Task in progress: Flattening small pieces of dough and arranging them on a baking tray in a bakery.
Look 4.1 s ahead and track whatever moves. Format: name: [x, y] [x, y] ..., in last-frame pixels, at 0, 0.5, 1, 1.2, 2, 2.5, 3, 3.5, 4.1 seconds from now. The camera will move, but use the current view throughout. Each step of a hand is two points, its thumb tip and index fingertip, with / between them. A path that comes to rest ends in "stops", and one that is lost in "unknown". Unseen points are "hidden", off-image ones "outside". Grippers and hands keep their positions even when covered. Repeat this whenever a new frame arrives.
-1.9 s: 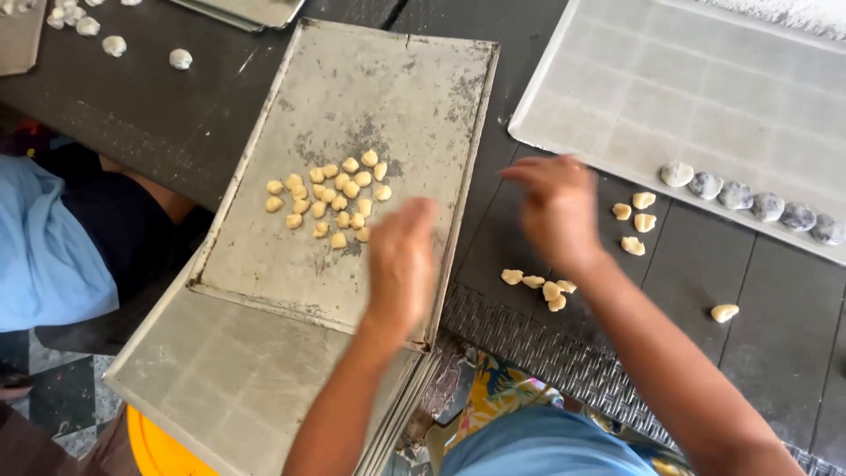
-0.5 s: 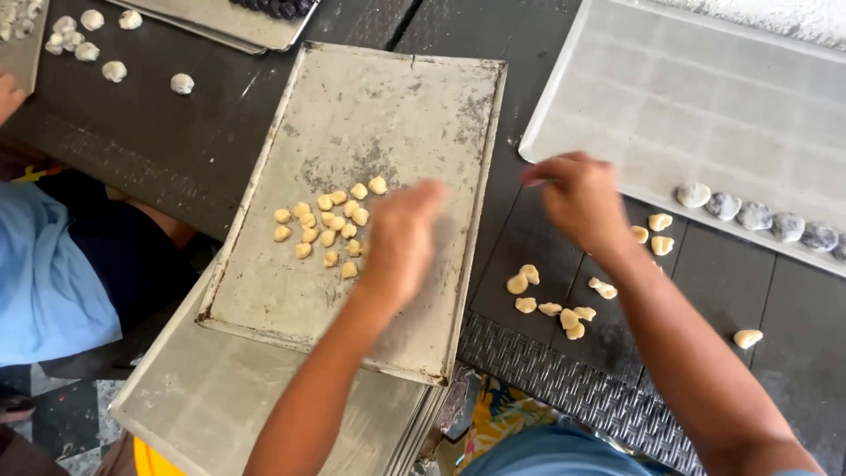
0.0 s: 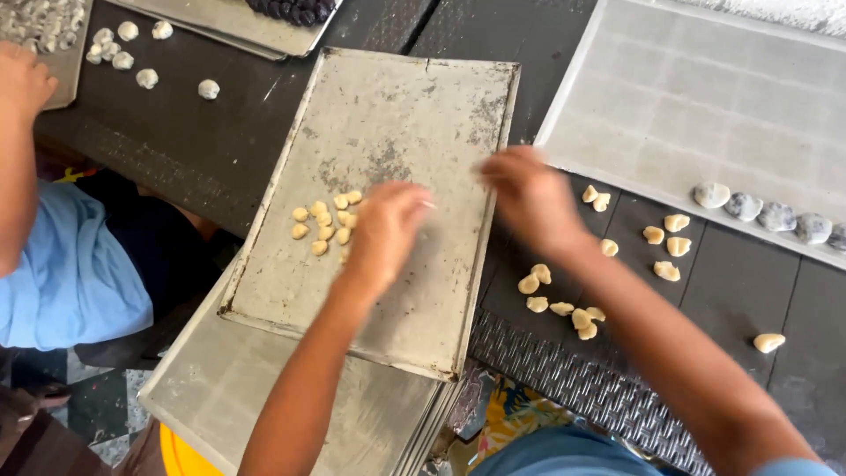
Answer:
pale dough piece: hidden hidden [655, 373] [787, 426] [766, 407] stops
pale dough piece: [768, 342] [768, 342] [768, 342] [768, 342] [770, 339] [772, 337] [721, 385] stops
pale dough piece: hidden hidden hidden hidden hidden [624, 317] [688, 377] [659, 373] [697, 375]
left hand: [430, 214]/[435, 207] [365, 256]/[378, 237] [641, 369]/[652, 363] [784, 423]/[797, 423] [634, 313]/[660, 302] [612, 328]/[622, 329] [684, 374]/[703, 367] [567, 308]/[583, 299] [755, 355]/[770, 349]
right hand: [496, 186]/[478, 176] [379, 258]/[383, 247] [768, 368]/[777, 363] [836, 425]/outside [790, 338]/[794, 323] [764, 338]/[781, 338] [742, 319]/[730, 289] [648, 298]/[648, 284] [843, 373]/outside

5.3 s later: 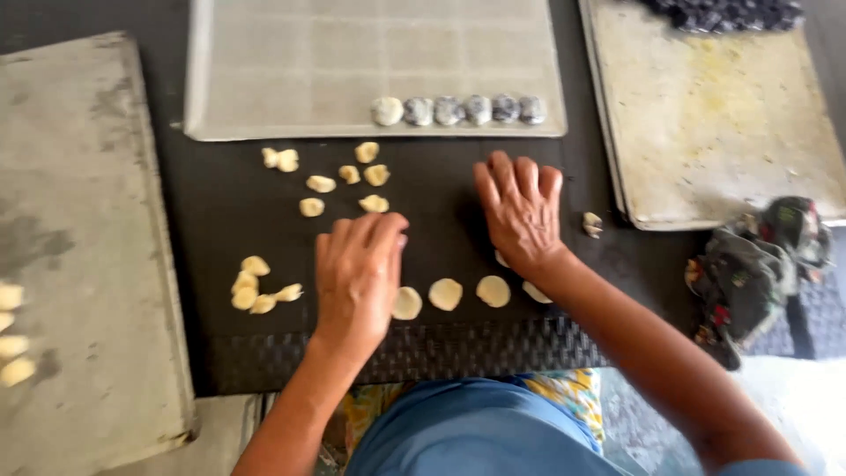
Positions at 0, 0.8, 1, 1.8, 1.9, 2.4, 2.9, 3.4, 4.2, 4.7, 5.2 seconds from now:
pale dough piece: hidden hidden [441, 256] [426, 264] [425, 265] [406, 269] [413, 266] stops
pale dough piece: hidden hidden hidden hidden hidden hidden hidden [334, 260] [360, 264] [376, 267] [376, 267]
pale dough piece: hidden hidden hidden hidden hidden hidden hidden hidden hidden [278, 289] [314, 272]
pale dough piece: hidden hidden hidden hidden hidden hidden hidden hidden hidden [226, 283] [353, 307]
left hand: [397, 234]/[401, 224] [433, 253]/[444, 241] [434, 262]/[437, 248] [433, 266]/[425, 256] [430, 266]/[420, 251] [379, 276]/[371, 257] [251, 287]/[258, 276] [263, 267]/[249, 264] [236, 289]/[229, 263] [213, 298]/[202, 285] [171, 314]/[172, 308]
right hand: [491, 186]/[477, 168] [469, 248]/[464, 242] [473, 202]/[448, 189] [450, 187]/[444, 158] [433, 187]/[423, 160] [360, 215]/[356, 170] [474, 204]/[466, 200] [325, 264]/[327, 260] [265, 219]/[249, 202] [275, 299]/[276, 294] [289, 266]/[289, 256]

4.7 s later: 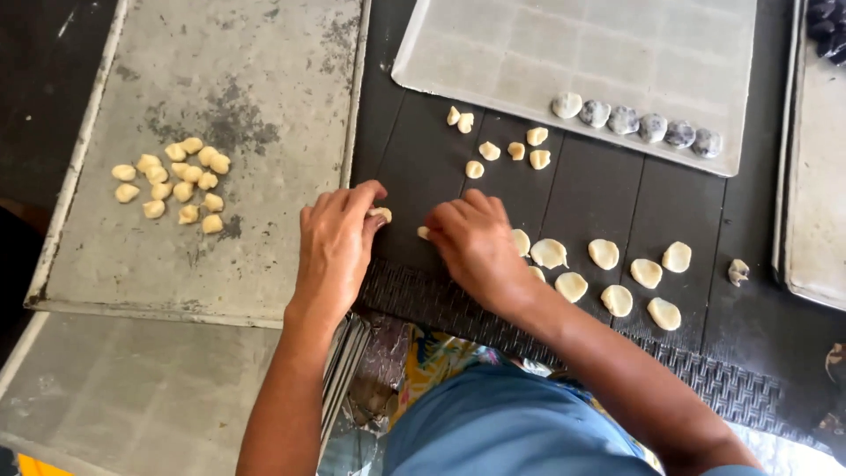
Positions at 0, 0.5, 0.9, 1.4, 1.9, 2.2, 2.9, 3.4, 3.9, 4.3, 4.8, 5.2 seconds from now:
pale dough piece: [424, 233] [459, 229] [466, 230] stops
pale dough piece: [381, 214] [480, 272] stops
pale dough piece: hidden hidden hidden [396, 177] [379, 149] [428, 242] [435, 255] stops
pale dough piece: hidden hidden [327, 237] [358, 243] [387, 253] [376, 255] [405, 218] stops
pale dough piece: hidden hidden hidden hidden hidden hidden hidden hidden [627, 186] [655, 230] stops
pale dough piece: hidden hidden hidden hidden hidden hidden hidden hidden [515, 176] [556, 197] [605, 221] [608, 221]
pale dough piece: [516, 151] [516, 151] [516, 151] [516, 151] [516, 151] [516, 151] [516, 151] [516, 151] [516, 151] [516, 151] [514, 155] [531, 185]
left hand: [385, 219]/[383, 205] [365, 218]/[367, 213] [322, 244]/[320, 227] [350, 243]/[347, 235] [372, 249]/[379, 234] [368, 254]/[367, 240] [402, 212]/[397, 212] [396, 180]/[396, 160] [522, 181]/[521, 176] [629, 220]/[636, 213] [509, 157]/[514, 151] [514, 165]/[512, 156]
right hand: [429, 239]/[435, 234] [451, 214]/[454, 206] [371, 231]/[382, 221] [418, 199]/[403, 198] [381, 160]/[382, 145] [430, 232]/[426, 225] [426, 164]/[406, 141] [404, 145]/[414, 127] [629, 184]/[637, 177] [690, 177]/[682, 163] [624, 156]/[624, 147] [533, 156]/[545, 150]

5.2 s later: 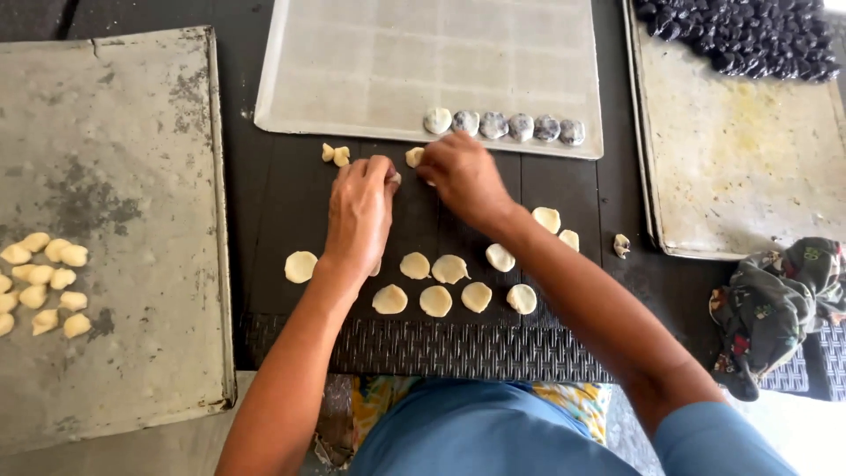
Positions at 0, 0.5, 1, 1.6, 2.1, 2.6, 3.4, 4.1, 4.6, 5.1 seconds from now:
pale dough piece: [430, 180] [480, 226] stops
pale dough piece: [423, 201] [451, 233] [439, 238] [449, 233] stops
pale dough piece: [414, 157] [414, 157] [414, 157] [409, 215] [403, 231] hidden hidden [417, 224] stops
pale dough piece: [341, 156] [341, 156] [341, 150] [358, 190] [373, 224] stops
purple-stained dough scrap: [621, 245] [621, 245] [621, 245] [621, 245] [621, 245] [621, 245] [621, 245] [595, 255] [508, 247] [409, 238]
left hand: [400, 188]/[393, 181] [446, 235]/[448, 225] [335, 179]/[342, 161] [349, 175]/[350, 177] [357, 222]/[366, 202] [333, 163]/[332, 163] [322, 262]/[315, 225] [602, 276]/[622, 256] [500, 264]/[503, 271] [355, 272]/[365, 254]
right hand: [419, 173]/[429, 166] [470, 179]/[462, 171] [414, 172]/[414, 161] [408, 211]/[411, 205] [381, 175]/[367, 148] [371, 152]/[357, 128] [324, 180]/[341, 136] [610, 260]/[612, 250] [510, 264]/[512, 239] [428, 204]/[427, 199]

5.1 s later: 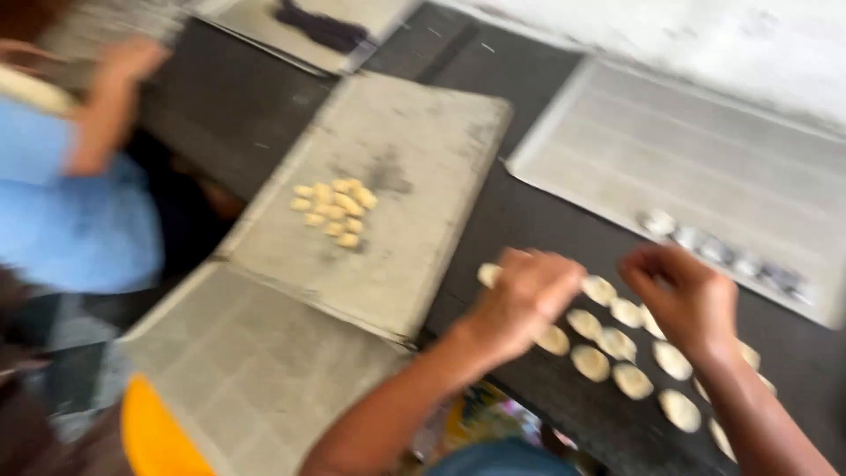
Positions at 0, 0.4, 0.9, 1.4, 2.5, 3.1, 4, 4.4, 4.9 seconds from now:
purple-stained dough scrap: [594, 299] [527, 258] hidden hidden hidden hidden hidden hidden hidden
left hand: [561, 291]/[583, 278] [533, 265]/[540, 248] [548, 272]/[547, 265] [550, 290]/[557, 265] [563, 333]/[548, 340] [595, 360]/[592, 331] [588, 351]/[580, 348] [550, 344]/[550, 345] [531, 330]/[552, 331]
right hand: [632, 276]/[633, 272] [595, 282]/[598, 280] [566, 266]/[565, 284] [558, 280]/[547, 286] [562, 330]/[561, 338] [597, 326]/[600, 337] [590, 344]/[590, 342] [643, 327]/[645, 319] [725, 331]/[715, 323]

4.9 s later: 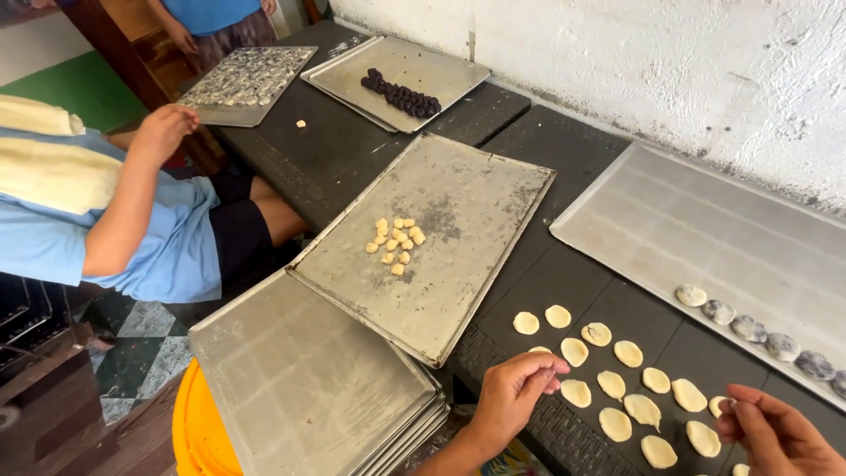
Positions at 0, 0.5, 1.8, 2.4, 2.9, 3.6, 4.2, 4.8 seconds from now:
left hand: [546, 367]/[566, 371] [555, 365]/[556, 363] [578, 366]/[591, 361] [583, 372]/[593, 368] [572, 372]/[583, 365] [520, 334]/[525, 327] [517, 333]/[519, 329] [620, 381]/[616, 375]
right hand: [741, 399]/[732, 391] [692, 393]/[686, 391] [725, 408]/[731, 403] [719, 405]/[722, 407] [698, 407]/[701, 407] [693, 362]/[698, 355] [640, 367]/[646, 371] [662, 326]/[658, 307]

